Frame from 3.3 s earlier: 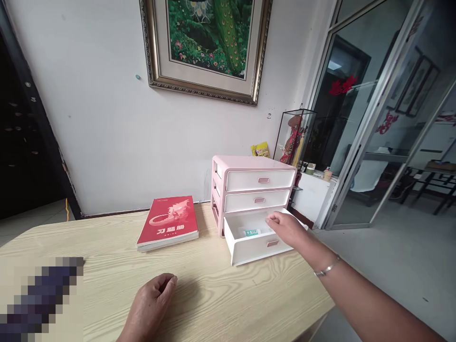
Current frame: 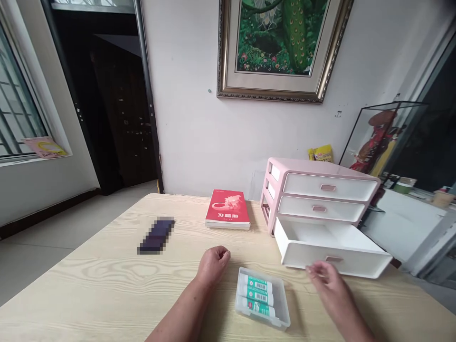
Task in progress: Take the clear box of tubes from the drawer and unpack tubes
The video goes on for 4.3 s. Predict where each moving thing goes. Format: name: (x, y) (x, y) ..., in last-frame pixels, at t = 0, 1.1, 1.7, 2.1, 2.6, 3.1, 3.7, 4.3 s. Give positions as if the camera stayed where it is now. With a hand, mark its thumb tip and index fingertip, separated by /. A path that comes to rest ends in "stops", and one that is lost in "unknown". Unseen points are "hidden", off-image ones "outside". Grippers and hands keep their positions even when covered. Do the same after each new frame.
white bottom drawer with pink handle: (331, 251) (312, 230) (314, 233) stops
clear plastic hinged box: (261, 298) (261, 298) (261, 297) (259, 296) (261, 290) (259, 284) stops
left hand: (227, 252)/(229, 260) (232, 252)/(232, 259) (247, 322)/(256, 281) (246, 316)/(254, 286) (249, 315)/(259, 290) (260, 313)/(269, 289) (256, 304)/(267, 285) (255, 304)/(268, 285)
right hand: (308, 269)/(310, 266) (304, 235)/(306, 234) (289, 331)/(280, 299) (284, 325)/(271, 298) (274, 317)/(260, 292) (273, 309)/(262, 286) (274, 302)/(267, 281) (274, 300)/(267, 281)

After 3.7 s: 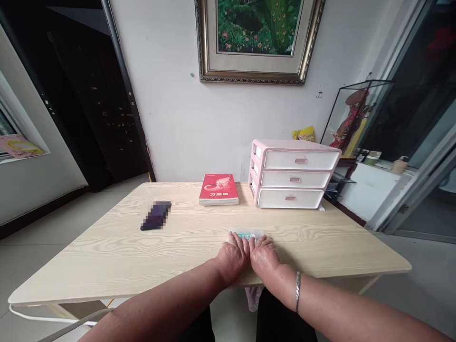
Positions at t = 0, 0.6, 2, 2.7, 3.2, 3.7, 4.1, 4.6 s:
left hand: (243, 252)/(252, 239) (242, 252)/(252, 239) (237, 249)/(243, 230) (241, 250)/(246, 238) (244, 256)/(243, 233) (237, 222)/(238, 229) stops
right hand: (257, 250)/(252, 238) (257, 248)/(252, 237) (252, 246)/(242, 229) (242, 245)/(240, 236) (248, 253)/(243, 240) (263, 244)/(264, 233) (259, 248)/(253, 240) (252, 247)/(248, 243)

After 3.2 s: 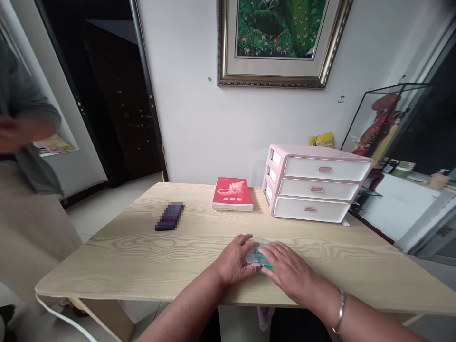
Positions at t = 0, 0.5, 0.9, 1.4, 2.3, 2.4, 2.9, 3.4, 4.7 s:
green and white glue tube: (264, 249) (264, 249) (264, 249) (264, 249) (264, 249) (264, 249) (262, 248) (263, 246) (225, 220)
left hand: (262, 270)/(260, 244) (254, 232)/(254, 239) (251, 231)/(252, 235) (250, 233)/(252, 236) (251, 232)/(252, 237) (251, 232)/(251, 237) (250, 233)/(252, 237) (249, 232)/(251, 238) (226, 224)/(224, 221)
right hand: (265, 267)/(260, 252) (282, 258)/(281, 246) (278, 263)/(271, 253) (270, 261)/(265, 256) (262, 268)/(263, 258) (259, 267)/(262, 257) (265, 260)/(266, 253) (265, 251)/(262, 245) (262, 261)/(264, 260)

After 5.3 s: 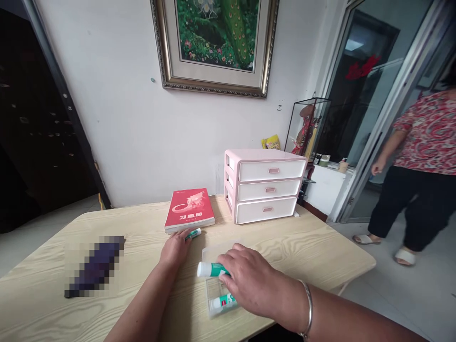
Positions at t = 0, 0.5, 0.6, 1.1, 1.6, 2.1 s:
green and white glue tube: (215, 270) (194, 237) (188, 235) (189, 248) (192, 239) (191, 239)
left hand: (189, 238)/(193, 230) (193, 235)/(195, 227) (195, 236)/(197, 227) (190, 249)/(192, 242) (186, 245)/(191, 240) (178, 245)/(181, 242)
right hand: (222, 277)/(222, 273) (198, 237)/(198, 235) (195, 239)/(194, 239) (239, 258)/(229, 259) (231, 309)/(230, 305) (233, 321)/(227, 303)

